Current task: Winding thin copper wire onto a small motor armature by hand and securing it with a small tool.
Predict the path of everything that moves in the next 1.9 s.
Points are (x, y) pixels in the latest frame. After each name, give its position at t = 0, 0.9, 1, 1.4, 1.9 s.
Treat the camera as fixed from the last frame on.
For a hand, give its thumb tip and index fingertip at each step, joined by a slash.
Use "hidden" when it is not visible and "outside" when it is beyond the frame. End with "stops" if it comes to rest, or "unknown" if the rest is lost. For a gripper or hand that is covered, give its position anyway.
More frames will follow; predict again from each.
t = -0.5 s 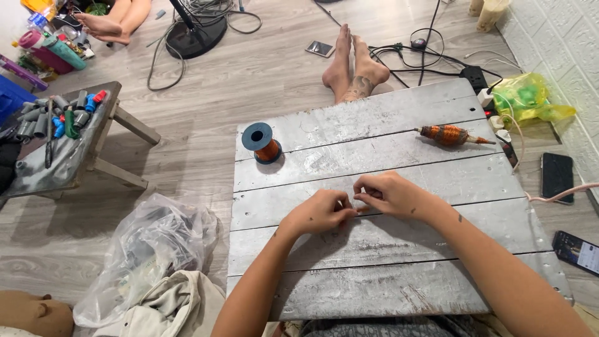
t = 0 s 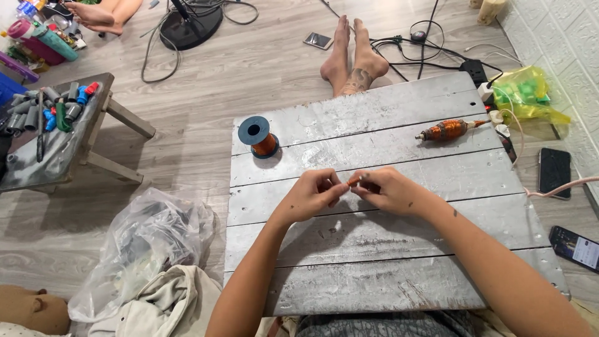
small copper-wound armature rod: (352, 183) (351, 196) (358, 210) (338, 168) (353, 202)
left hand: (347, 187)/(341, 196) (344, 199)/(338, 209) (346, 209)/(339, 217) (329, 177)/(329, 186) (345, 205)/(340, 212)

